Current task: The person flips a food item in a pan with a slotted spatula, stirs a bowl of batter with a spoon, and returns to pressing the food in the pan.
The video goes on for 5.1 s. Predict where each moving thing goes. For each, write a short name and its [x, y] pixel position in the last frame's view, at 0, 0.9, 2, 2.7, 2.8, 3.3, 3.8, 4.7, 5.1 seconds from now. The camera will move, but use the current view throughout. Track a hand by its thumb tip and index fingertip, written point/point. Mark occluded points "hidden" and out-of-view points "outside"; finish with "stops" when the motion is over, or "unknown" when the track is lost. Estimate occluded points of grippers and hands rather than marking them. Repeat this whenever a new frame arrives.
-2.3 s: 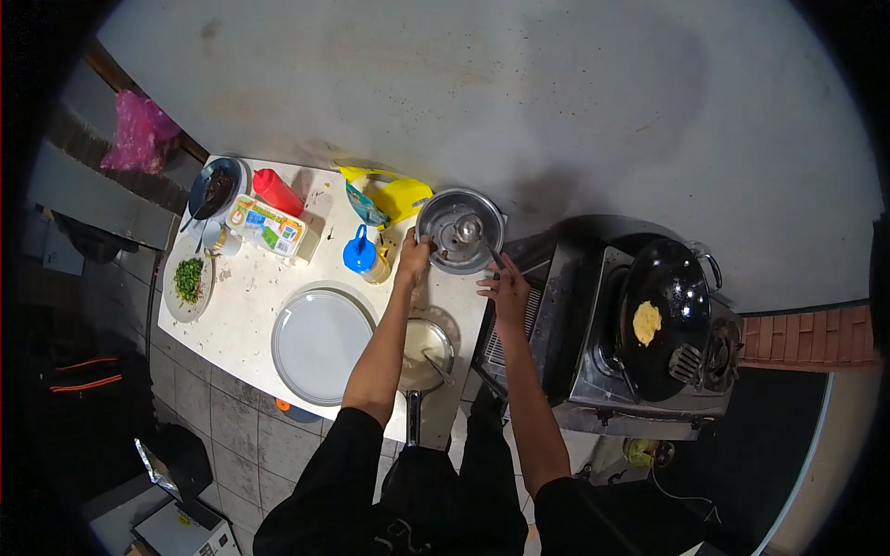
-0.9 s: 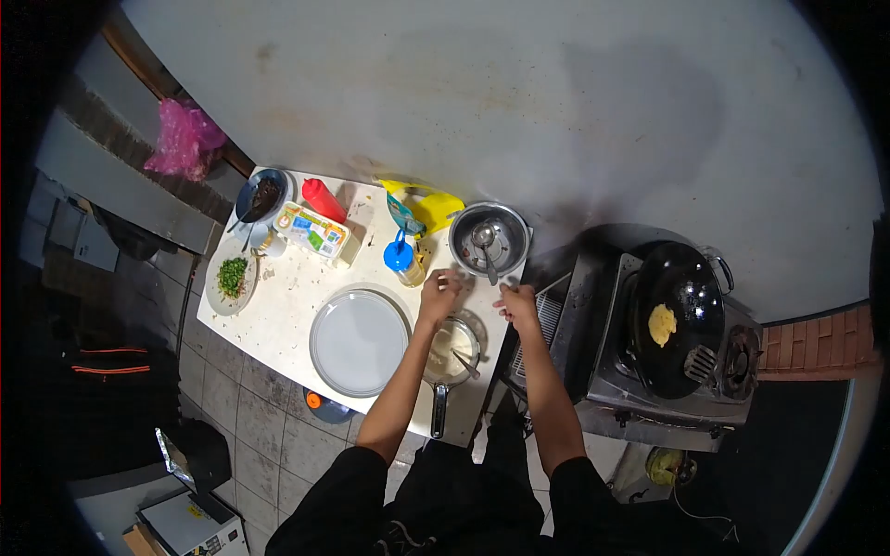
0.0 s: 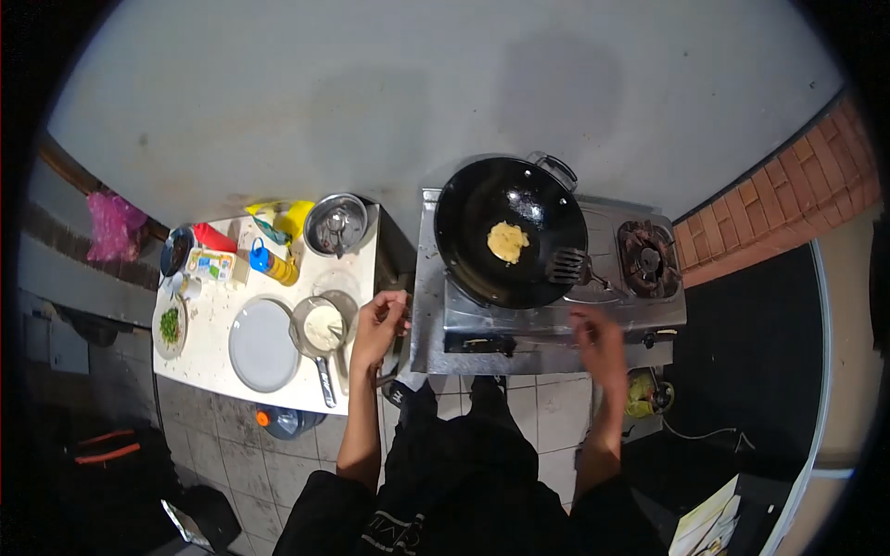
slotted spatula: [580, 271] [590, 255] [565, 243] [560, 246] [557, 249] [548, 250] [541, 222] [527, 239] [539, 247]
yellow fritter: [508, 242] [508, 242] [508, 242] [508, 242] [508, 242] [497, 236] [494, 221] [494, 236] [507, 245]
left hand: [404, 294]/[409, 299] [457, 292]/[451, 296] stops
right hand: [575, 325]/[573, 309] [626, 284]/[627, 275] [582, 220]/[588, 233] [575, 213]/[585, 228] [575, 215]/[585, 233] [579, 226]/[581, 238] [570, 196]/[575, 212] [566, 215]/[568, 232] [575, 223]/[580, 240]

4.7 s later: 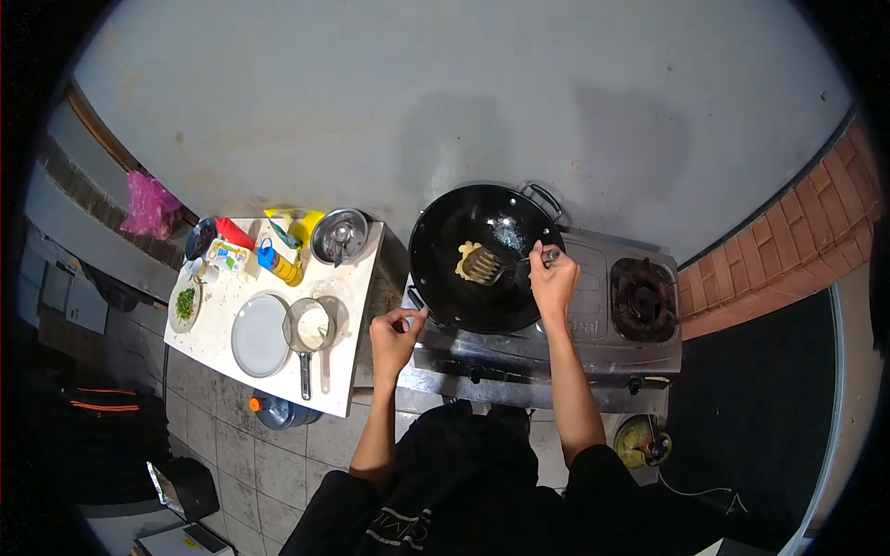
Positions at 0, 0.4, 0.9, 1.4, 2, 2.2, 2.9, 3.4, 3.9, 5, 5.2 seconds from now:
slotted spatula: [501, 265] [511, 274] [515, 276] [514, 281] [510, 277] [508, 276] [509, 282] [508, 278] [510, 280] [520, 270] [520, 269]
yellow fritter: [474, 261] [485, 271] [490, 273] [488, 272] [488, 271] [486, 272] [488, 271] [486, 270] [487, 270] [493, 260] [493, 261]
left hand: [424, 312]/[418, 316] [423, 313]/[416, 318] [422, 314]/[416, 318] [416, 303]/[413, 315] [421, 311]/[416, 317] [422, 309]/[416, 313] [421, 312]/[416, 318] [422, 312]/[417, 317] [417, 309]/[414, 317] [416, 333]/[412, 330] [413, 333]/[408, 329]
right hand: [536, 243]/[538, 261] [543, 252]/[548, 269] [547, 258]/[551, 274] [555, 262]/[553, 285] [549, 265]/[547, 282] [550, 265]/[549, 279] [541, 271]/[543, 291] [539, 267]/[544, 287] [544, 269]/[540, 289] [560, 244]/[558, 266] [560, 244]/[555, 265]

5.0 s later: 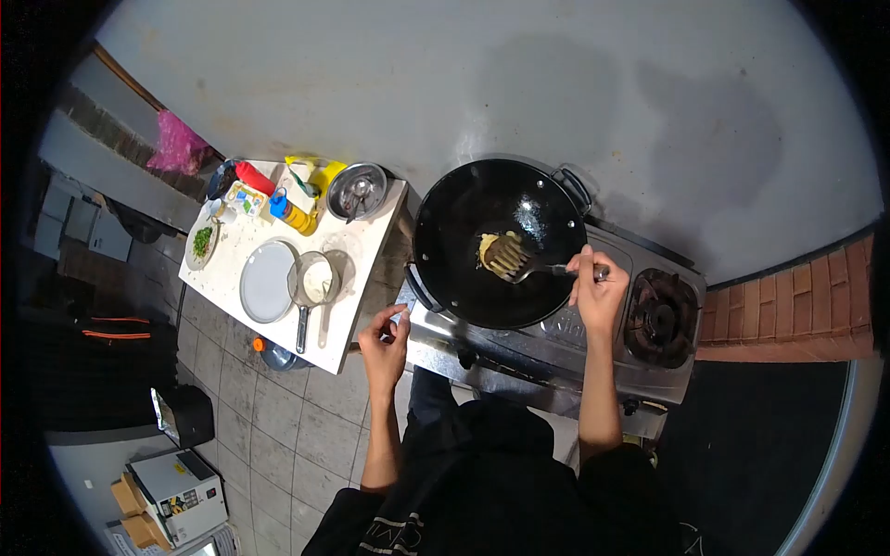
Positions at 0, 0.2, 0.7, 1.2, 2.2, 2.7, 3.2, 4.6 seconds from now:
slotted spatula: [528, 267] [530, 266] [527, 267] [550, 258] [537, 269] stops
left hand: [406, 314]/[403, 309] [403, 313]/[400, 306] [418, 305]/[410, 295] stops
right hand: [579, 247]/[572, 271] [581, 246]/[570, 269] [567, 248]/[560, 272] [608, 232]/[594, 251] [565, 235]/[567, 258] [561, 235]/[564, 258] [562, 234]/[565, 257] [563, 242]/[563, 263]

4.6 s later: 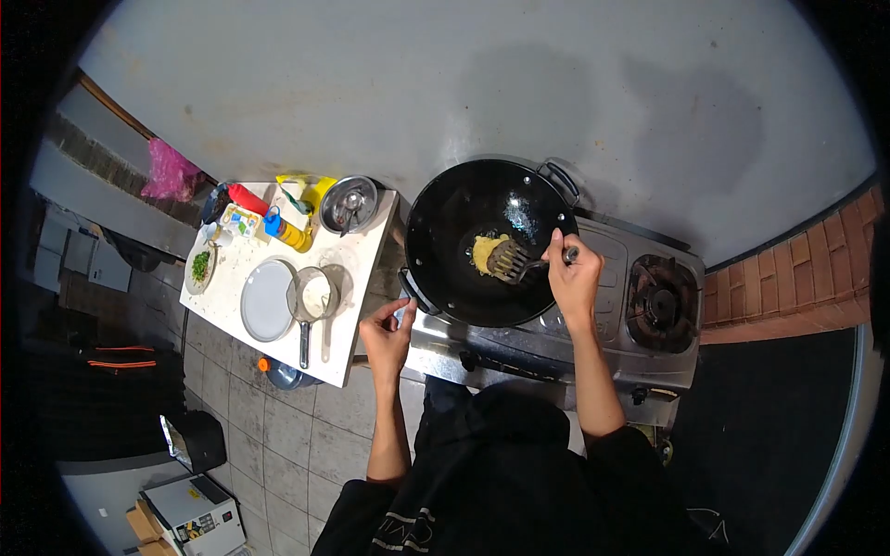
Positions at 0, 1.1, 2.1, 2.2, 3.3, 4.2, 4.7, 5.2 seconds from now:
slotted spatula: [528, 263] [522, 264] [545, 266] [545, 266] [535, 266] [528, 256] [499, 230] [536, 259]
yellow fritter: [492, 254] [487, 251] [495, 251] [495, 251] [484, 249] [474, 242] [457, 238] [474, 245]
right hand: [553, 233]/[555, 255] [551, 238]/[555, 262] [557, 238]/[569, 259] [552, 233]/[567, 256] [556, 238]/[563, 258] [559, 232]/[557, 251] [523, 208]/[530, 226] [565, 231]/[565, 251]

